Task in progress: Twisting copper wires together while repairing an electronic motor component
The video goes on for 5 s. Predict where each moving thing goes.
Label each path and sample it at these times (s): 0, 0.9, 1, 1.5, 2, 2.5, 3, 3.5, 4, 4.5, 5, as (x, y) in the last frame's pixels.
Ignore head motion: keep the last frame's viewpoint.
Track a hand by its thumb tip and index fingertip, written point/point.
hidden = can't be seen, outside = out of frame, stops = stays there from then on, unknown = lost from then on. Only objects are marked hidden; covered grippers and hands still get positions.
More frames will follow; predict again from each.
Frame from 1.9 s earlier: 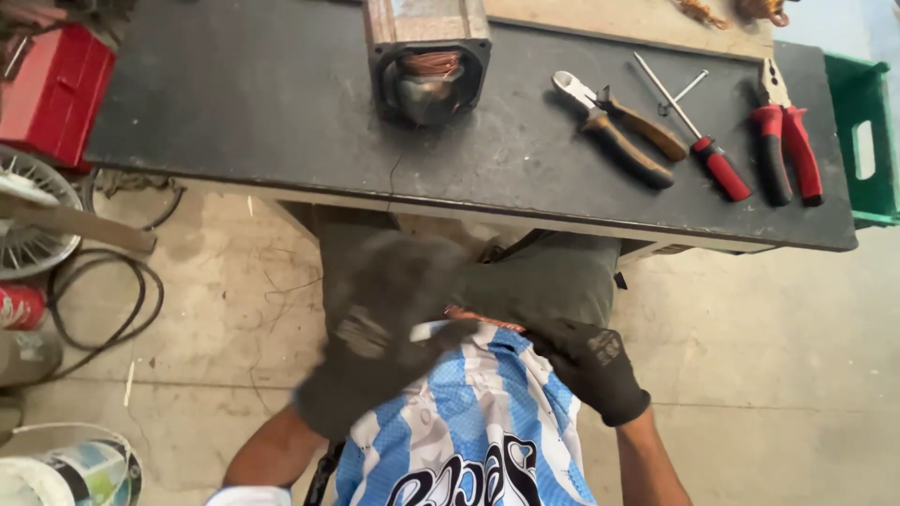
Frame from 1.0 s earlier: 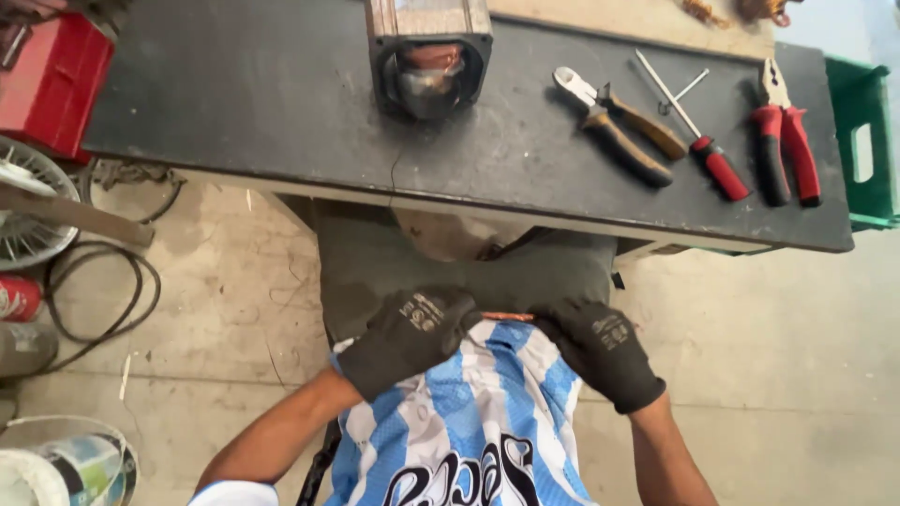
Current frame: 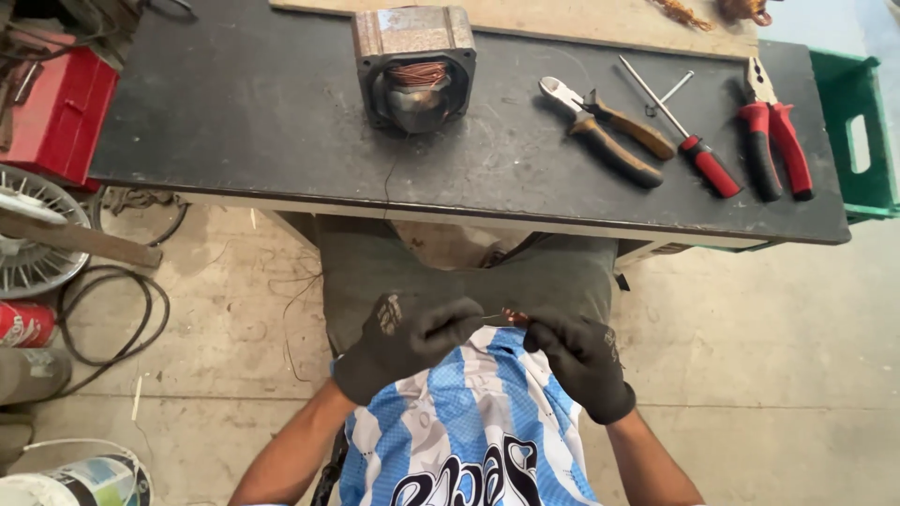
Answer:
folded copper wire bundle: (523, 320) (516, 308) (518, 302) (490, 292) (469, 298) (459, 309) (462, 313) (468, 330) (458, 305) (497, 331) (525, 322)
left hand: (478, 328)/(477, 321) (478, 301)/(469, 306) (475, 292)/(468, 290) (422, 279)/(431, 296) (431, 262)/(477, 247) (417, 255)/(454, 286) (407, 253)/(435, 282) (409, 250)/(441, 283) (461, 244)/(464, 287) (516, 306)/(486, 360) (505, 343)/(504, 365)
right hand: (533, 330)/(521, 320) (528, 323)/(513, 305) (537, 316)/(521, 298) (503, 318)/(485, 312) (481, 323)/(465, 316) (469, 326)/(460, 270) (473, 325)/(461, 320) (489, 311)/(451, 332) (473, 301)/(472, 274) (521, 300)/(490, 289) (620, 263)/(611, 269)

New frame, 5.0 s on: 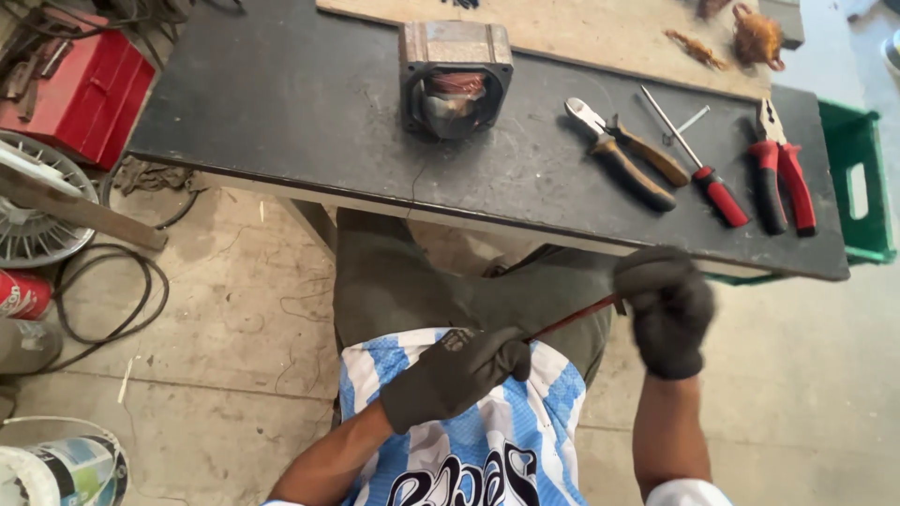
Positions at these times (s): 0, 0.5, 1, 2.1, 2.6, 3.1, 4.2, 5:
folded copper wire bundle: (541, 332) (538, 329) (514, 340) (546, 312) (525, 323) (527, 325) (521, 333) (496, 321)
left hand: (522, 350)/(518, 371) (481, 346)/(482, 343) (462, 355)/(476, 335) (479, 338)/(491, 310) (472, 304)/(479, 295) (458, 285)/(474, 277) (500, 353)/(507, 328) (491, 300)/(502, 256)
right hand: (637, 283)/(627, 288) (659, 297)/(667, 282) (549, 348)/(526, 329) (568, 326)/(550, 322) (541, 341)/(530, 329) (546, 342)/(529, 325) (539, 346)/(522, 330) (510, 330)/(487, 333)

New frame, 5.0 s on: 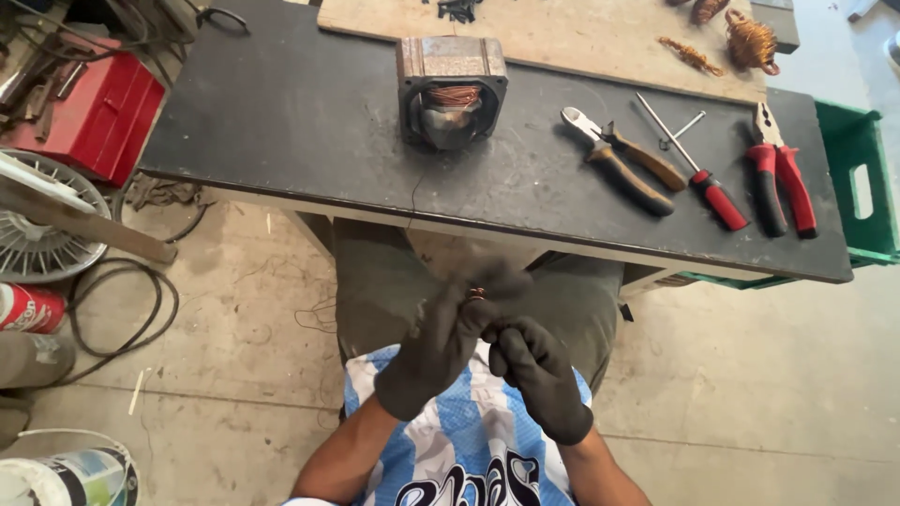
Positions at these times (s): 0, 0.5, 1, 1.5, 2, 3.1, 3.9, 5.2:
folded copper wire bundle: (495, 326) (491, 322) (488, 318) (478, 340) (452, 327) (396, 309) (404, 302) (400, 308)
left hand: (489, 304)/(498, 261) (469, 294)/(511, 295) (452, 285)/(517, 291) (383, 258)/(420, 289) (319, 265)/(360, 293) (251, 248)/(298, 285) (246, 248)/(295, 280) (282, 230)/(315, 272)
right hand: (510, 335)/(487, 338) (500, 335)/(480, 339) (499, 338)/(484, 352) (507, 326)/(474, 318) (474, 344)/(456, 359) (521, 332)/(495, 310) (525, 344)/(495, 358) (497, 354)/(495, 346)

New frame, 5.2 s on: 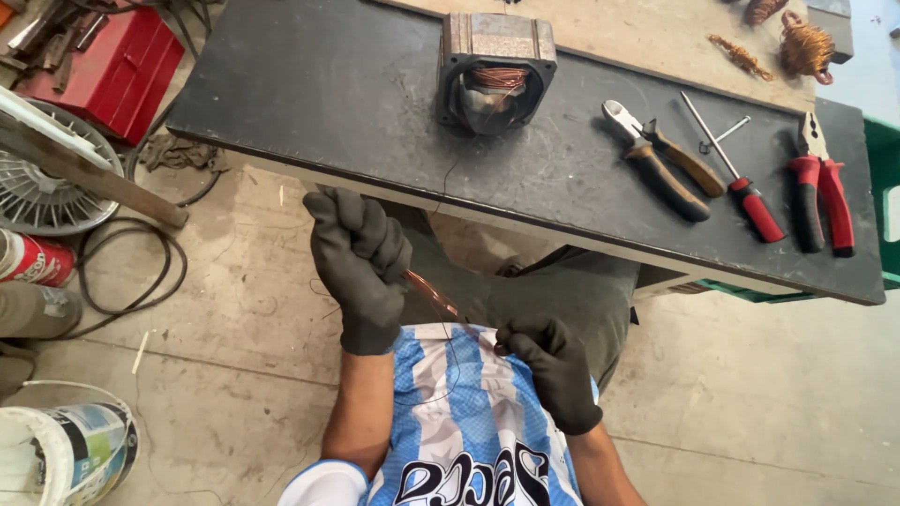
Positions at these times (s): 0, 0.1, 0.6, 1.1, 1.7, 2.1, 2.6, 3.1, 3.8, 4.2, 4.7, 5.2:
folded copper wire bundle: (425, 288) (425, 286) (424, 284) (427, 278) (430, 280) (433, 290) (442, 305) (478, 270) (485, 259) (479, 260) (481, 283) (482, 299)
left hand: (317, 197)/(346, 243) (308, 203)/(341, 245) (294, 215)/(332, 253) (290, 223)/(338, 252) (304, 220)/(343, 251) (324, 214)/(346, 253) (339, 215)/(364, 259) (518, 305)/(506, 306) (506, 272)/(506, 298) (497, 272)/(535, 288) (459, 259)/(494, 257) (428, 192)/(477, 220)
right hand: (515, 342)/(513, 335) (521, 340)/(517, 328) (515, 345)/(503, 341) (492, 337)/(505, 315) (513, 337)/(523, 319) (528, 344)/(496, 343) (510, 395)/(506, 390) (508, 365)/(498, 362) (498, 354)/(486, 367) (516, 352)/(507, 309) (504, 340)/(504, 362) (505, 333)/(480, 348)

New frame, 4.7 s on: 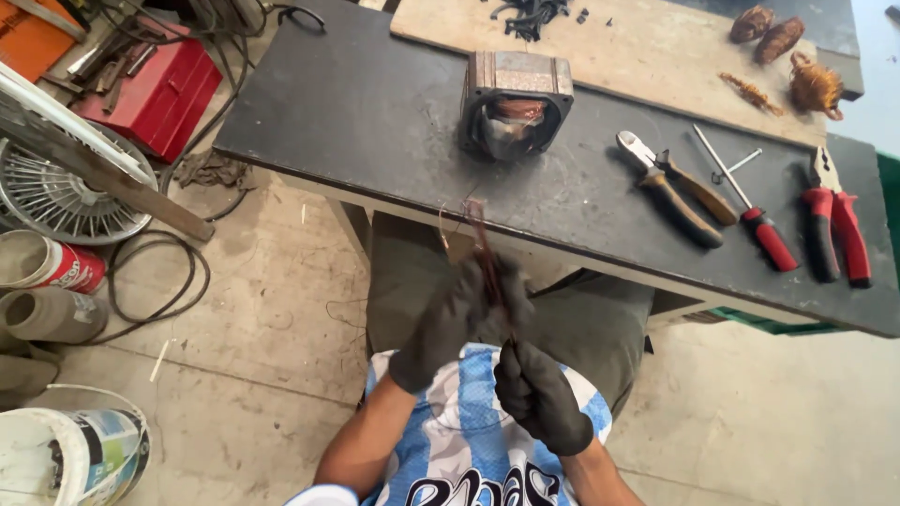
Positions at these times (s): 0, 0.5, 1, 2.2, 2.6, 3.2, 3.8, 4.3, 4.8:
folded copper wire bundle: (499, 298) (500, 313) (466, 304) (477, 296) (483, 313) (460, 321) (475, 319) (458, 297) (460, 320)
left hand: (479, 274)/(512, 273) (453, 209)/(498, 236) (362, 169)/(396, 202) (415, 196)/(442, 186) (499, 254)/(447, 194) (330, 161)/(340, 176) (471, 239)/(457, 264) (380, 174)/(371, 182) (514, 378)/(538, 322)
right hand: (520, 356)/(519, 377) (521, 348)/(496, 363) (516, 368)/(503, 383) (510, 352)/(505, 379) (499, 359)/(493, 380) (509, 399)/(504, 416) (506, 359)/(509, 389) (514, 384)/(522, 400) (521, 372)/(519, 384)

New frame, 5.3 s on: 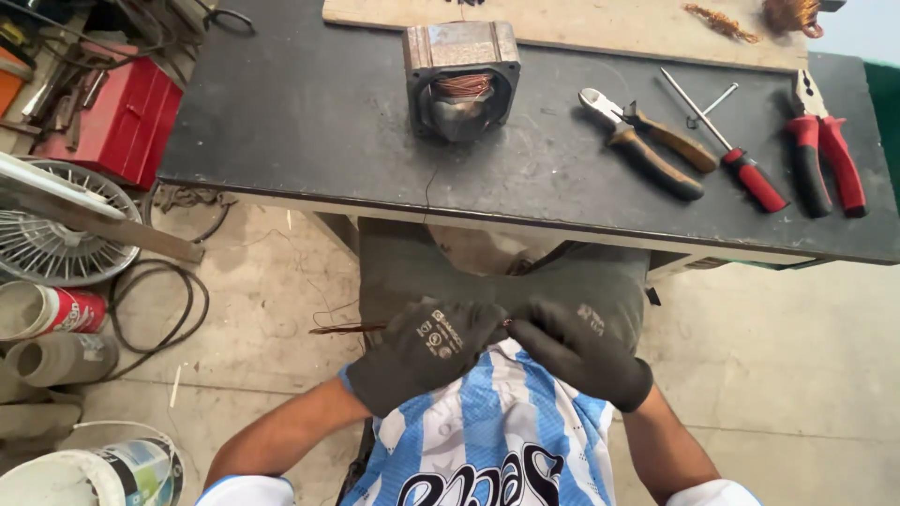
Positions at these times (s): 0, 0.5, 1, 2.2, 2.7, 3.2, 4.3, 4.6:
folded copper wire bundle: (408, 327) (448, 317) (462, 319) (481, 340) (457, 331) stops
left hand: (489, 344)/(476, 332) (464, 311)/(483, 296) (479, 317)/(484, 307) (475, 282)/(490, 276) (437, 255)/(456, 254) (439, 272)/(450, 253) (406, 263)/(455, 285) (428, 286)/(455, 300)
right hand: (516, 335)/(517, 348) (539, 306)/(512, 311) (550, 284)/(533, 294) (516, 308)/(498, 324) (497, 314)/(480, 327) (472, 355)/(473, 311) (492, 353)/(474, 370) (492, 353)/(473, 363)

